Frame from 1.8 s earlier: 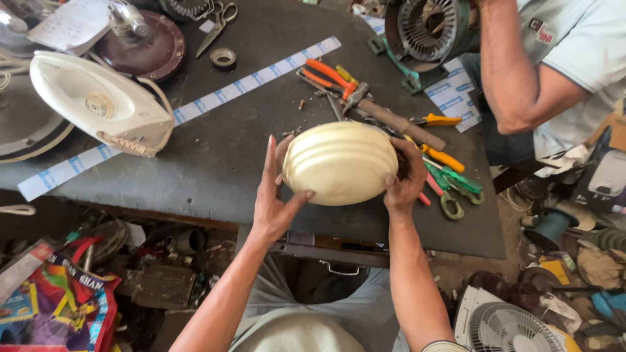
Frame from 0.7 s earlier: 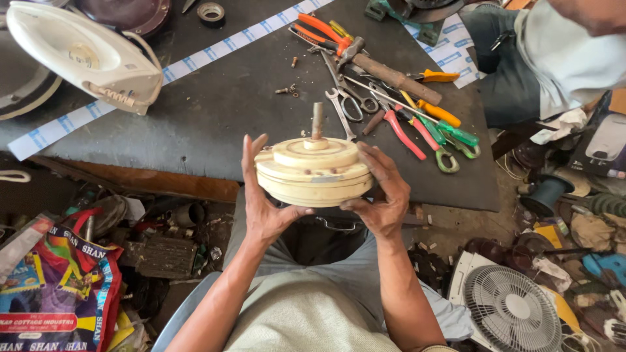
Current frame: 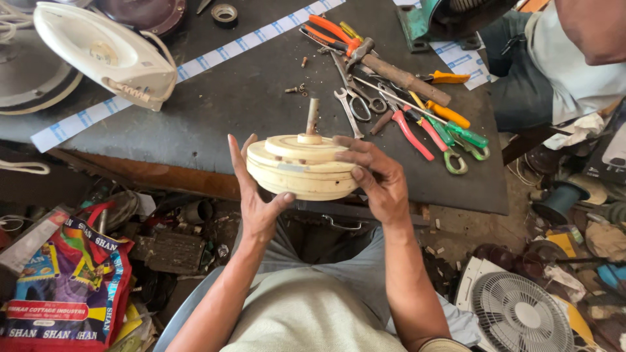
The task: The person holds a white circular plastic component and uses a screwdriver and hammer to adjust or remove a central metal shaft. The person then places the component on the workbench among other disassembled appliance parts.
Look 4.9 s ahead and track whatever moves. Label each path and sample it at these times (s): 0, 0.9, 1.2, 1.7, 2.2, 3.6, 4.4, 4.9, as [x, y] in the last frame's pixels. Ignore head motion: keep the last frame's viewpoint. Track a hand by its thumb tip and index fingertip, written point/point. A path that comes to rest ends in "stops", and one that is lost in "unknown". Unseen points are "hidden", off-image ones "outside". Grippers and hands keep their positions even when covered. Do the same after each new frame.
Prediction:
cream round fan motor housing with metal shaft: [305, 167] [280, 166] [279, 165] [282, 167] [281, 168] [317, 163] [330, 132] [311, 133]
left hand: [293, 197]/[228, 138] [292, 198]/[205, 133] [289, 196]/[197, 137] [288, 200]/[205, 136] [284, 198]/[207, 135] [313, 193]/[259, 112] [348, 141]/[276, 70] [315, 133]/[252, 79]
right hand: [351, 171]/[338, 156] [319, 174]/[305, 151] [315, 173]/[306, 148] [327, 195]/[282, 137] [317, 185]/[271, 138] [345, 198]/[327, 148] [384, 125]/[353, 112] [330, 168]/[350, 128]

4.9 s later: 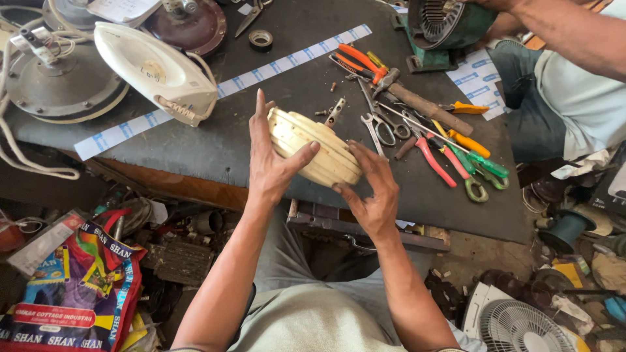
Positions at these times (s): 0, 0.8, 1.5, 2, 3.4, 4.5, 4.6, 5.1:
cream round fan motor housing with metal shaft: [313, 149] [326, 150] [358, 112] [355, 118] [351, 100] [366, 115] stops
left hand: [317, 149]/[255, 93] [341, 160]/[264, 105] [371, 101]/[326, 36] [367, 118]/[333, 35] [353, 107]/[322, 19] [363, 110]/[346, 59] stops
right hand: [331, 185]/[353, 145] [339, 182]/[376, 158] [385, 113]/[399, 100] [382, 141]/[398, 125] [372, 155]/[394, 136] [385, 154]/[406, 136] [388, 154]/[407, 138] [393, 145]/[405, 126]

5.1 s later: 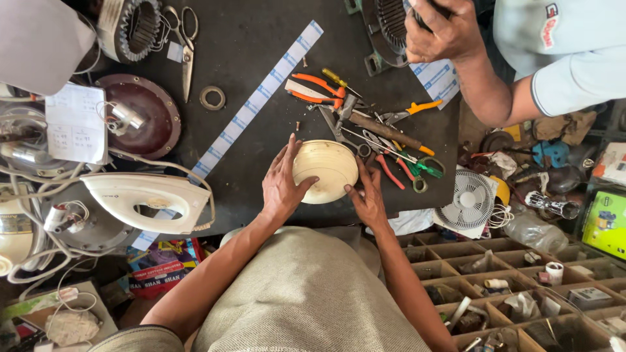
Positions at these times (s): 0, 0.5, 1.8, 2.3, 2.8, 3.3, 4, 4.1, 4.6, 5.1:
left hand: [317, 180]/[290, 134] [315, 181]/[291, 135] [318, 177]/[298, 131] [316, 181]/[296, 131] [313, 186]/[294, 120] [323, 155]/[307, 127] [313, 140]/[312, 141] [319, 143]/[314, 145] stops
right hand: [347, 186]/[357, 158] [346, 183]/[356, 156] [339, 187]/[357, 152] [340, 187]/[358, 153] [336, 194]/[358, 148] [358, 148]/[352, 152] [361, 147]/[354, 147] [353, 141]/[349, 142] [342, 138]/[343, 146] [341, 136]/[341, 145]

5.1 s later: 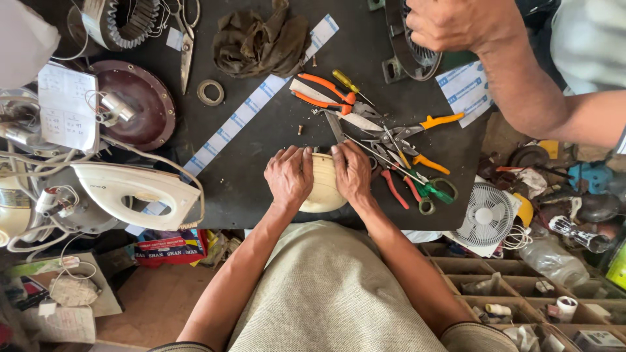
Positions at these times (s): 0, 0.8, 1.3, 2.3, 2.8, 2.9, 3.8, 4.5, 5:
cream round fan motor housing with metal shaft: [322, 182] [320, 201] [322, 219] [319, 229] [318, 234] [317, 234] [313, 236] stops
left hand: [308, 148]/[306, 156] [311, 181]/[308, 178] [305, 201]/[306, 198] [318, 251]/[320, 218] [323, 254]/[323, 221] stops
right hand: [335, 146]/[335, 154] [330, 174]/[333, 177] [323, 229]/[326, 199] [328, 242]/[328, 224] [307, 167]/[307, 159] [308, 165]/[308, 159] [328, 237]/[325, 230] [326, 239]/[321, 234] [319, 243]/[322, 237]

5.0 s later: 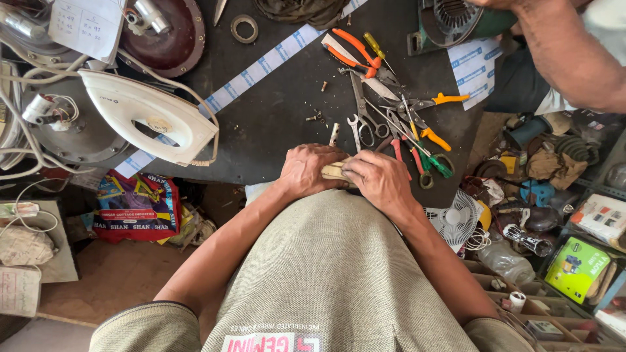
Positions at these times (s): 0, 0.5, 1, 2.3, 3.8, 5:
cream round fan motor housing with metal shaft: [333, 170] [332, 171] [333, 170] [335, 167] [344, 168] [345, 167]
small yellow-handled screwdriver: [379, 51] [379, 51] [379, 51] [379, 51] [373, 48] [378, 160]
left hand: [344, 186]/[346, 157] [345, 187]/[345, 158] [345, 186]/[345, 158] [347, 181]/[346, 153] [352, 181]/[349, 155] [354, 180]/[350, 154]
right hand: [344, 173]/[347, 169] [345, 174]/[348, 168] [347, 175]/[349, 167] [353, 170]/[360, 160] [369, 72]/[377, 52] [375, 165]/[385, 148]

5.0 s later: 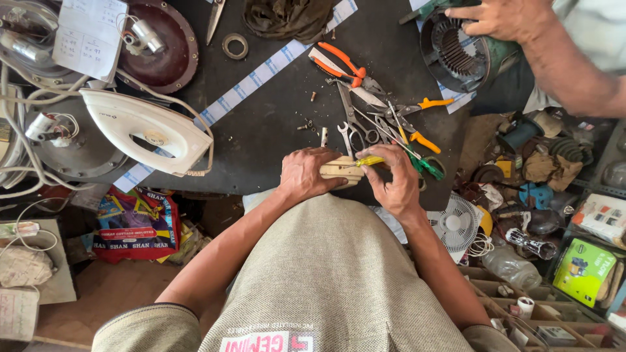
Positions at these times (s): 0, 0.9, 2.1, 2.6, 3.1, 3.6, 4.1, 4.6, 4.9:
cream round fan motor housing with metal shaft: [335, 170] [334, 169] [335, 170] [333, 171] [333, 170] [327, 173] [291, 171] [280, 168] [279, 167]
small yellow-handled screwdriver: [366, 161] [355, 169] [362, 169] [360, 167] [359, 168] [392, 152] [403, 125] stops
left hand: [345, 182]/[340, 157] [344, 181]/[340, 157] [343, 182]/[340, 157] [343, 183]/[340, 156] [342, 182]/[338, 157] [328, 187]/[329, 159] [278, 187]/[282, 148] [291, 184]/[283, 145] [284, 182]/[277, 145]
right hand: [362, 165]/[370, 148] [351, 176]/[358, 158] [354, 172]/[362, 152] [359, 172]/[361, 150] [357, 176]/[356, 157] [384, 152]/[386, 132] [324, 187]/[319, 155] [306, 185]/[301, 153] [304, 183]/[302, 152]

